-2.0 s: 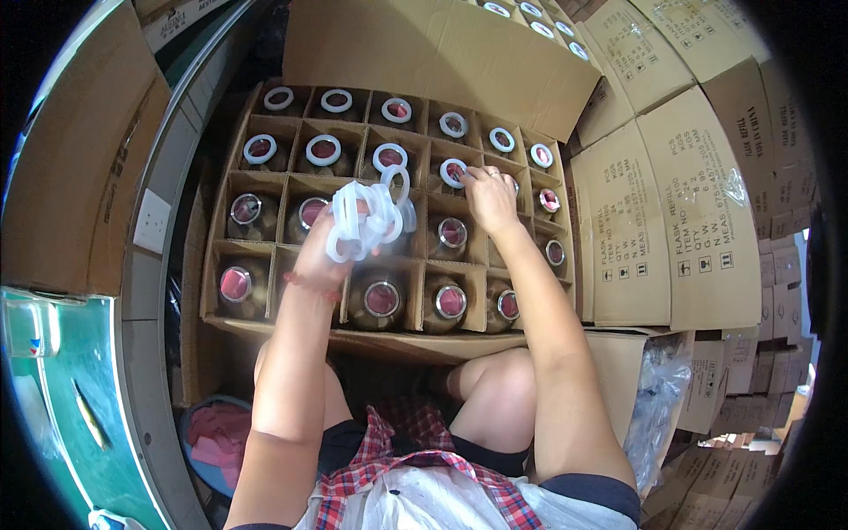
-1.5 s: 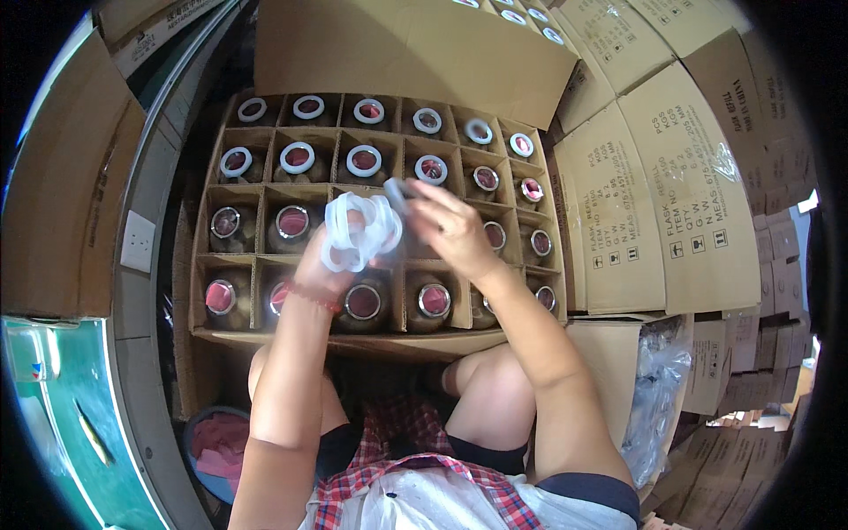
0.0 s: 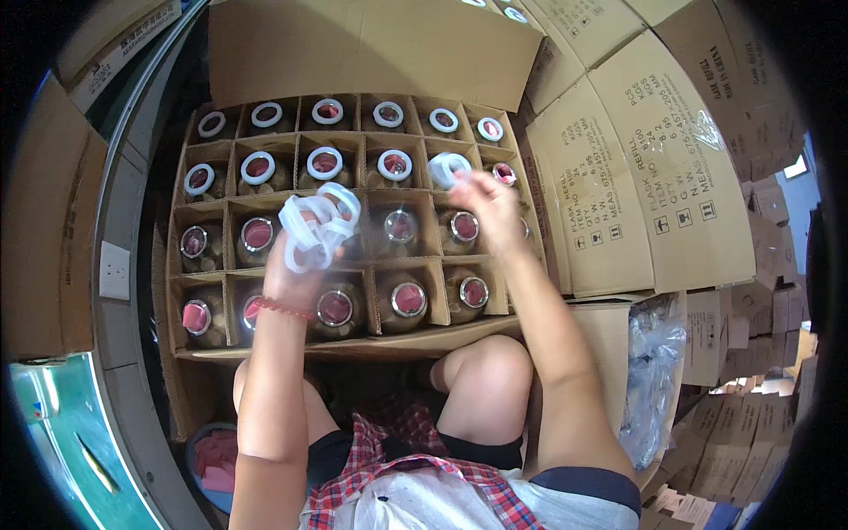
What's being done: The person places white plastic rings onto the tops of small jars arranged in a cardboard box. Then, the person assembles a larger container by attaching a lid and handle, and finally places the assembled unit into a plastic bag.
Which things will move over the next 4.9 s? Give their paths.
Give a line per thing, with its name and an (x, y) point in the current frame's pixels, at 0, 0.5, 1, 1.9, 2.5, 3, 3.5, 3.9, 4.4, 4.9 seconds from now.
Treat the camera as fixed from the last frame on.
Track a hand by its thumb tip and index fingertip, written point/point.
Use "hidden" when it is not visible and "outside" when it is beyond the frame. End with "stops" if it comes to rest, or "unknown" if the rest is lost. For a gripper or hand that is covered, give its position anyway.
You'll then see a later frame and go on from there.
bunch of white plastic rings: (318, 225) (329, 225) (335, 225) (335, 228) (354, 237) (363, 247) (365, 247) (364, 249) (387, 305) (393, 284)
white plastic ring: (449, 171) (508, 177) stops
white plastic ring: hidden hidden hidden hidden (386, 224) (520, 225) (522, 224) (524, 226) (519, 224) (523, 230)
left hand: (303, 211)/(324, 202) (318, 211)/(334, 202) (321, 210)/(337, 202) (321, 211)/(337, 206) (344, 220)/(360, 214) (359, 226)/(374, 225) (361, 232)/(367, 227) (361, 232)/(372, 221) (376, 285)/(390, 283) (376, 266)/(394, 259)
right hand: (459, 185)/(453, 178) (513, 191)/(513, 184) (506, 179)/(503, 177) (517, 194)/(508, 183) (424, 222)/(414, 205) (528, 223)/(533, 221) (531, 219)/(537, 218) (535, 226)/(537, 221) (525, 224)/(527, 215) (483, 265)/(483, 235)

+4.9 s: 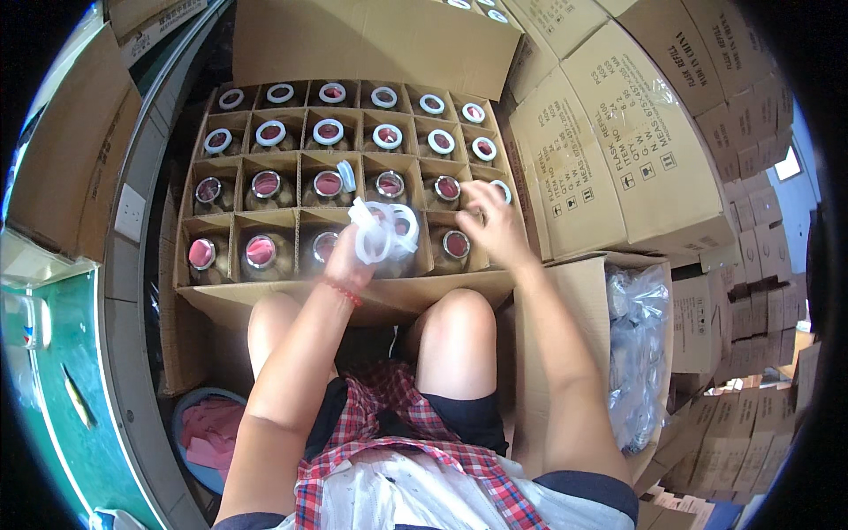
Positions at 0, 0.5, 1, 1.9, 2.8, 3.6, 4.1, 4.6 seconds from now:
bunch of white plastic rings: (383, 232) (399, 237) (395, 233) (393, 231) (385, 232) (382, 226) (377, 223) (377, 221)
white plastic ring: hidden (432, 221) (509, 242) stops
white plastic ring: hidden hidden hidden hidden (457, 228) (457, 242) stops
left hand: (368, 214)/(384, 210) (389, 213)/(403, 214) (385, 212)/(396, 212) (385, 212)/(396, 210) (381, 212)/(391, 212) (374, 206)/(388, 210) (370, 203)/(384, 207) (370, 201)/(383, 205)
right hand: (463, 214)/(463, 188) (453, 229)/(450, 214) (518, 245)/(519, 243) (509, 254)/(506, 241) (469, 240)/(463, 227) (464, 256)/(458, 242) (471, 258)/(470, 250) (467, 256)/(450, 234)

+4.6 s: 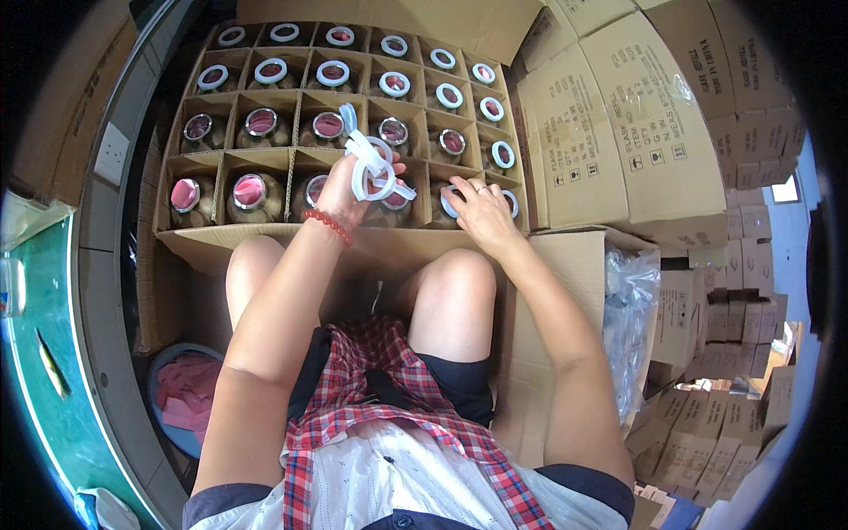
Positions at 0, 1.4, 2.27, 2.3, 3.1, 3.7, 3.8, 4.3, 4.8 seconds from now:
bunch of white plastic rings: (375, 168) (345, 175) (353, 184) (352, 185) (314, 162) (271, 150) (271, 148) (300, 153) (307, 154)
white plastic ring: hidden hidden (374, 171) (373, 171) (395, 194) stops
white plastic ring: (351, 118) (351, 118) (351, 118) (351, 118) (351, 118) (351, 118) (351, 118) (356, 116) (397, 130)
left hand: (370, 147)/(383, 152) (342, 156)/(353, 154) (353, 163)/(361, 157) (355, 163)/(364, 158) (311, 141)/(326, 139) (259, 134)/(267, 136) (257, 133)/(265, 134) (292, 136)/(301, 131) (299, 137)/(307, 134)
right hand: (463, 213)/(447, 189) (468, 138)/(470, 133) (469, 140)/(472, 134) (469, 140)/(472, 133) (415, 217)/(405, 197) (409, 196)/(410, 189) (384, 170)/(386, 158) (358, 117)/(360, 106) (413, 127)/(414, 121)

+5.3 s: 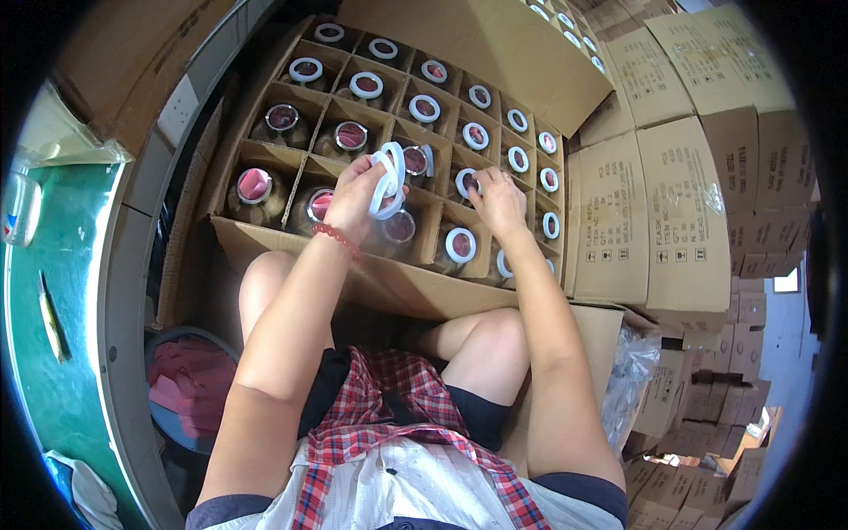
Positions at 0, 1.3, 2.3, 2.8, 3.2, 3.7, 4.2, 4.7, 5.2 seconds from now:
bunch of white plastic rings: (388, 180) (342, 162) (327, 179) (327, 181) (326, 181) (334, 164) (304, 156) (297, 163) (296, 162)
white plastic ring: hidden hidden hidden hidden hidden (341, 151) (373, 100) (354, 136) (357, 135)
left hand: (384, 161)/(391, 161) (333, 140)/(342, 137) (328, 152)/(335, 154) (326, 155)/(334, 151) (329, 160)/(319, 171) (329, 153)/(327, 159) (295, 138)/(293, 150) (282, 138)/(284, 150) (280, 138)/(280, 147)
right hand: (474, 186)/(477, 175) (428, 177)/(431, 168) (415, 216)/(418, 208) (390, 223)/(395, 215) (407, 226)/(411, 210) (360, 171)/(353, 148) (381, 103)/(384, 94) (363, 157)/(362, 143) (375, 157)/(368, 143)

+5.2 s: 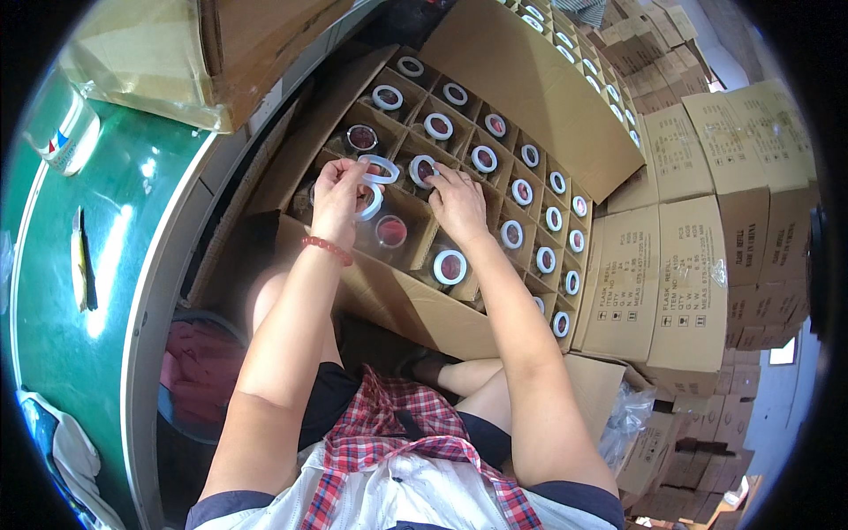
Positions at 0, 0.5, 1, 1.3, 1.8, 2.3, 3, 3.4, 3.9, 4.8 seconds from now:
white plastic ring: (378, 170) (375, 161) (370, 158) (371, 160) (379, 165) (387, 228) (395, 229) stops
white plastic ring: (366, 200) (365, 196) (361, 194) (362, 195) (369, 198) (343, 215) (367, 259) (368, 257) (367, 212) (367, 138)
left hand: (363, 157)/(360, 166) (357, 153)/(357, 153) (353, 153)/(353, 155) (354, 154)/(356, 155) (363, 156)/(364, 158) (355, 167)/(351, 172) (385, 229)/(377, 210) (381, 220)/(373, 217) (358, 186)/(355, 194) outside
right hand: (435, 194)/(431, 180) (428, 186)/(418, 171) (425, 182)/(417, 167) (419, 177)/(407, 153) (423, 182)/(413, 153) (402, 221)/(402, 205) (410, 235)/(413, 220) (411, 234)/(410, 215) (375, 246)/(374, 213) (376, 140)/(378, 135)

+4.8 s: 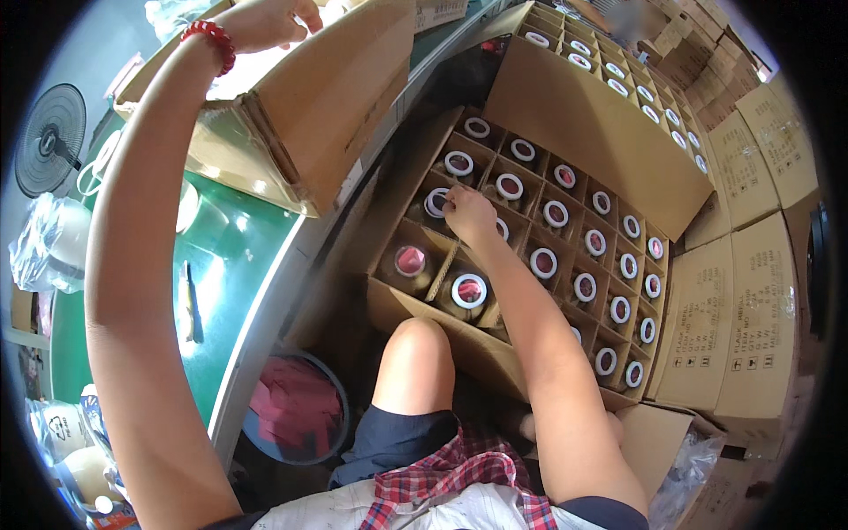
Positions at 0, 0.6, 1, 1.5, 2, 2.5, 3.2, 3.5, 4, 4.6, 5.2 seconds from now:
white plastic ring: hidden hidden hidden (228, 329) (323, 301) (407, 272) (433, 292) (419, 287) (397, 273) (427, 291) (427, 291)
left hand: (303, 41)/(312, 37) outside outside (290, 252)/(299, 240) (343, 283)/(341, 278) (418, 270)/(411, 265) (407, 258)/(413, 248) (374, 246)/(379, 239) (355, 227)/(365, 218) (378, 245)/(403, 221) (371, 235)/(387, 207)
right hand: (449, 204)/(451, 198) (441, 202)/(442, 188) (440, 216)/(434, 204) (437, 211)/(427, 197) (424, 276)/(415, 265) (479, 323)/(475, 310) (583, 501)/(585, 494) outside outside outside outside

